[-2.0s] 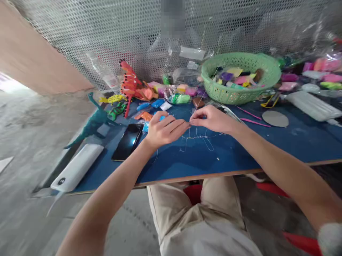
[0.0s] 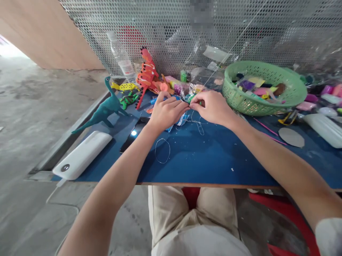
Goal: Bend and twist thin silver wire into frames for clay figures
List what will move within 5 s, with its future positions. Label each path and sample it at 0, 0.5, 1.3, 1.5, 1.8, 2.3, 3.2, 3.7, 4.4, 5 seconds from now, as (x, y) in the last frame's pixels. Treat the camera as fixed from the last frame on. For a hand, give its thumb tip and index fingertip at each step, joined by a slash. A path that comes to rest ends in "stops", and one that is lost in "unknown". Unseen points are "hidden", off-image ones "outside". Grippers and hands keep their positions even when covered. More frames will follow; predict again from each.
silver wire frame: (191, 120) (194, 125) (198, 122) (197, 123) (198, 127) (200, 128) (201, 139) (200, 143) (203, 139) (203, 138)
left hand: (189, 110)/(188, 110) (188, 111)/(186, 115) (189, 111)/(188, 113) (192, 115)/(190, 108) (193, 115)/(194, 114) (194, 115)/(194, 115) (194, 133)/(193, 135) (193, 139)/(191, 140) (189, 140)/(190, 142) (187, 138)/(189, 141)
right hand: (191, 106)/(191, 108) (191, 109)/(190, 111) (194, 104)/(194, 106) (194, 104)/(194, 106) (194, 106)/(194, 109) (202, 90)/(201, 92) (202, 117)/(201, 121) (193, 126)/(194, 130) (191, 118)/(190, 123) (189, 115)/(188, 118)

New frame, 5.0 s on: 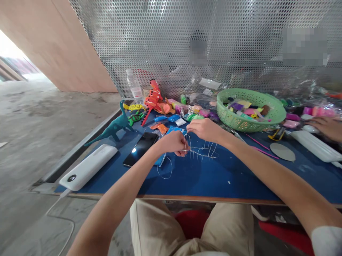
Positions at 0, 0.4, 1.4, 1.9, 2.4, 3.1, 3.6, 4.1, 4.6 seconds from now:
silver wire frame: (201, 151) (201, 148) (204, 145) (203, 141) (202, 137) (194, 130) (198, 131) (204, 132) (211, 133)
left hand: (187, 150)/(188, 153) (188, 148)/(188, 151) (190, 142)/(192, 146) (193, 136)/(193, 140) (196, 130)/(196, 131) (194, 123)/(193, 125) (206, 129)/(200, 133) (211, 136)/(206, 139) (211, 138)/(208, 133)
right hand: (188, 130)/(188, 133) (193, 129)/(194, 131) (192, 127)/(192, 129) (192, 119)/(193, 123) (194, 117)/(194, 119) (205, 133)/(200, 127) (204, 129)/(201, 129) (208, 131)/(203, 131) (214, 124)/(210, 127)

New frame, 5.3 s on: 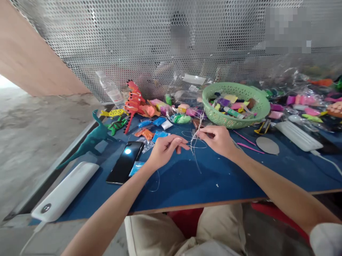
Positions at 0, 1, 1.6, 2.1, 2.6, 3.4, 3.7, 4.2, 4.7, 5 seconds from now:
silver wire frame: (194, 140) (185, 150) (184, 147) (173, 135) (180, 140) (186, 141) (186, 136) (188, 144) (191, 149) (190, 147)
left hand: (181, 139)/(186, 144) (170, 133)/(173, 135) (183, 141)/(184, 144) (165, 125)/(168, 127) (182, 135)/(183, 135) (186, 138)/(190, 136) (180, 134)/(181, 128) (178, 138)/(179, 134) (184, 146)/(185, 145) (183, 144)/(184, 145)
right hand: (198, 133)/(197, 135) (183, 143)/(185, 144) (179, 138)/(174, 131) (191, 141)/(189, 134) (185, 140)/(185, 144) (190, 139)/(191, 144) (199, 130)/(197, 135) (196, 136)/(197, 142) (201, 137)/(198, 142) (198, 138)/(196, 139)

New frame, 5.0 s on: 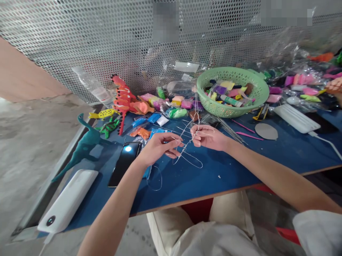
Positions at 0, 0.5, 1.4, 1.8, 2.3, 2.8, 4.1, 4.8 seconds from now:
silver wire frame: (188, 144) (190, 144) (183, 147) (181, 145) (178, 145) (175, 150) (177, 140) (196, 145)
left hand: (181, 142)/(182, 142) (184, 142)/(186, 135) (182, 140)/(185, 137) (181, 137)/(182, 140) (176, 136)/(176, 138) (173, 143)/(172, 144) (179, 133)/(178, 135) (186, 159)/(193, 139)
right hand: (196, 134)/(194, 135) (193, 137)/(188, 136) (194, 137)/(189, 137) (194, 136)/(192, 140) (191, 135)/(188, 136) (190, 146)/(187, 144) (190, 140)/(188, 136) (202, 123)/(201, 128)

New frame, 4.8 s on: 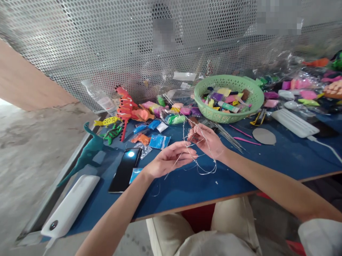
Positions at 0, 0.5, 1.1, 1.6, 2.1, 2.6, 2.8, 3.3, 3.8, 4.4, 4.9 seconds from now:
silver wire frame: (191, 151) (191, 153) (189, 155) (189, 153) (186, 150) (185, 150) (189, 151) (191, 166) (183, 175) (181, 175) (186, 163)
left hand: (181, 165)/(189, 145) (182, 147)/(185, 152) (181, 145)/(183, 146) (179, 145)/(181, 144) (174, 143)/(178, 142) (173, 143)/(176, 142) (175, 147)/(179, 143) (185, 149)/(185, 153) (184, 147)/(183, 154) (183, 147)/(183, 154) (180, 146)/(180, 152)
right hand: (197, 130)/(197, 134) (192, 134)/(190, 136) (190, 139)/(185, 141) (190, 138)/(187, 140) (192, 137)/(189, 140) (191, 137)/(186, 138) (192, 133)/(189, 135) (188, 147)/(187, 149) (190, 145)/(184, 148) (189, 142)/(188, 147) (187, 144)/(188, 147)

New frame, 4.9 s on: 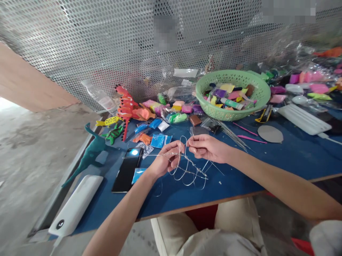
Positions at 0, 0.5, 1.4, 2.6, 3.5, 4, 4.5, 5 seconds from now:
silver wire frame: (188, 164) (188, 171) (179, 154) (182, 155) (180, 157) (181, 152) (184, 150) (183, 150)
left hand: (182, 146)/(182, 153) (182, 151)/(182, 158) (160, 141)/(178, 133) (180, 159)/(183, 140) (177, 160)/(181, 141) (179, 153)/(178, 137) (183, 157)/(179, 138) (180, 161)/(179, 136)
right hand: (189, 144)/(190, 147) (192, 153)/(190, 155) (199, 128)/(196, 128) (198, 126)/(197, 128) (199, 125)/(200, 129) (201, 124)/(201, 128) stops

